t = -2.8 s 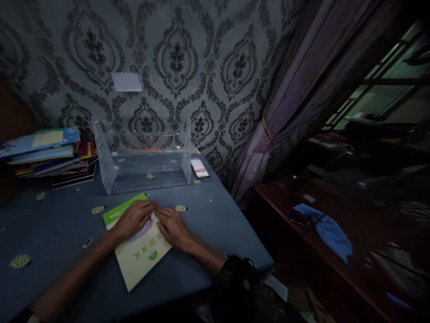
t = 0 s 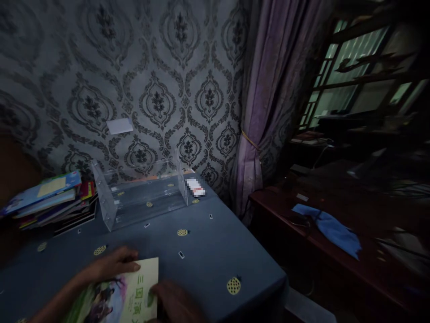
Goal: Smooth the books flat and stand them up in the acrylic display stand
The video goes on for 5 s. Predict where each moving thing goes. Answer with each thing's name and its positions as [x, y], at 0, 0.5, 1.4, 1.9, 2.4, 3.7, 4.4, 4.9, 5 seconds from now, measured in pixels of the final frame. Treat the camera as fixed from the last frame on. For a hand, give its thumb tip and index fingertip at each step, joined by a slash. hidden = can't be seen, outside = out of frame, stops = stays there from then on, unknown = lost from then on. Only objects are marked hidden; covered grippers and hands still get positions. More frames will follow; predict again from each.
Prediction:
green and cream illustrated book: [111, 298] [139, 213] [159, 126] [156, 124] [161, 122] [155, 122] [156, 129] [160, 139] [159, 139]
left hand: [141, 267]/[128, 270] [122, 187]/[121, 196] [141, 114]/[144, 117] [137, 112]/[139, 114] [144, 107]/[146, 112] [146, 129]/[148, 132] [150, 139]/[147, 145] [154, 148]/[147, 157] [154, 149]/[146, 161]
right hand: outside/[145, 294] [159, 229]/[158, 216] [171, 128]/[171, 125] [170, 129]/[169, 126] [173, 128]/[174, 126] [169, 123]/[170, 124] [170, 129]/[171, 129] [172, 139]/[174, 139] [172, 139]/[174, 140]

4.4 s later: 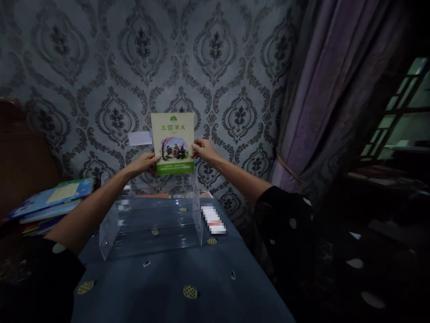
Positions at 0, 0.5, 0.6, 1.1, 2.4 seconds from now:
green and cream illustrated book: [174, 145] [177, 157] stops
left hand: [165, 157]/[162, 162] [168, 167]/[160, 176] [168, 169]/[158, 180] [168, 168]/[158, 177] [156, 170]/[155, 171]
right hand: [191, 146]/[191, 147] [191, 158]/[194, 159] [191, 159]/[193, 160] [192, 160]/[193, 162] [195, 162]/[194, 163]

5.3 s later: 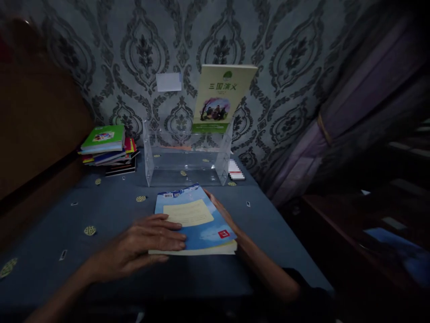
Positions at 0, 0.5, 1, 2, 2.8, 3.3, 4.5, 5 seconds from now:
blue book with yellow text panel: [191, 218] [185, 231] [184, 231] [184, 230] [185, 232] stops
left hand: [167, 258]/[188, 245] [163, 240]/[171, 225] [168, 212]/[170, 200] [171, 204]/[172, 196] [172, 205]/[174, 197] [175, 202]/[179, 196] [182, 201]/[185, 195] [184, 200]/[186, 196]
right hand: [209, 197]/[202, 193] [204, 210]/[203, 199] [202, 207]/[196, 199] [194, 204]/[189, 194] [174, 212]/[172, 199] [178, 212]/[180, 198] [186, 209]/[186, 197] [188, 209]/[188, 196]

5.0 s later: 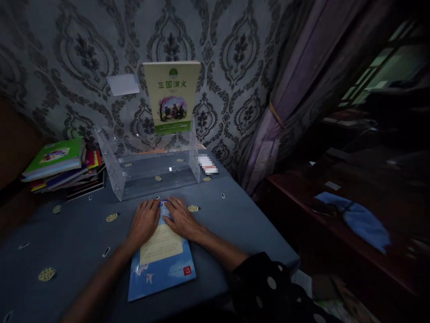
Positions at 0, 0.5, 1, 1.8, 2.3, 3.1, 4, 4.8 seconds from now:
left hand: [159, 208]/[162, 203] [165, 207]/[169, 200] [167, 206]/[171, 200] [168, 206]/[174, 200] [168, 206]/[173, 199] [169, 207]/[177, 200] [172, 208]/[178, 204] [171, 210]/[178, 207]
right hand: [164, 217]/[163, 203] [169, 214]/[168, 201] [171, 215]/[169, 202] [173, 215]/[170, 203] [173, 215]/[169, 204] [175, 218]/[171, 206] [177, 221]/[171, 212] [178, 222]/[171, 214]

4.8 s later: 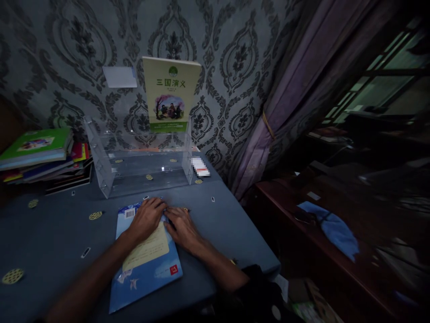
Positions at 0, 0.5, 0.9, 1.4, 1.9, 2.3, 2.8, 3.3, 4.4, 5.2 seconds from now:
blue book with yellow text panel: [145, 249] [145, 250] [144, 246] [138, 243] [136, 242] [135, 243] [135, 242] [134, 243] [134, 244] [137, 238]
left hand: [160, 210]/[167, 208] [161, 211]/[167, 211] [157, 209]/[162, 209] [151, 208]/[154, 208] [149, 209]/[152, 209] [155, 217]/[160, 215] [153, 216]/[159, 217] [157, 220]/[165, 218] [161, 225]/[173, 219] [163, 226]/[175, 216]
right hand: [166, 223]/[160, 214] [165, 224]/[159, 216] [163, 226]/[158, 219] [161, 229]/[156, 219] [159, 222]/[154, 220] [158, 229]/[156, 220] [161, 228]/[158, 221] [164, 230]/[159, 222] [170, 235]/[164, 230] [173, 237]/[167, 228]

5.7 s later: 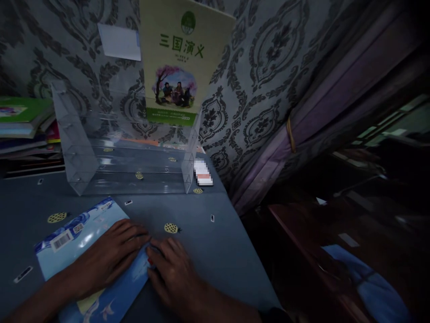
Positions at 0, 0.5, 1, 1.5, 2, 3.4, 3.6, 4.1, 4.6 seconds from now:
blue book with yellow text panel: [95, 266] [89, 265] [90, 268] [95, 270] [95, 267] [86, 276] [82, 270] [83, 272] [86, 270]
left hand: [137, 251]/[155, 237] [136, 251]/[152, 239] [136, 250]/[154, 238] [132, 248]/[144, 229] [110, 215]/[112, 198] outside/[138, 309] outside [79, 301]/[107, 265] [75, 233]/[86, 212]
right hand: [147, 271]/[141, 252] [144, 268]/[141, 254] [145, 263]/[141, 253] [144, 261]/[137, 253] [141, 261]/[134, 254] [38, 265]/[34, 244] [71, 228]/[73, 211] [114, 222]/[117, 204] [119, 230]/[121, 209]

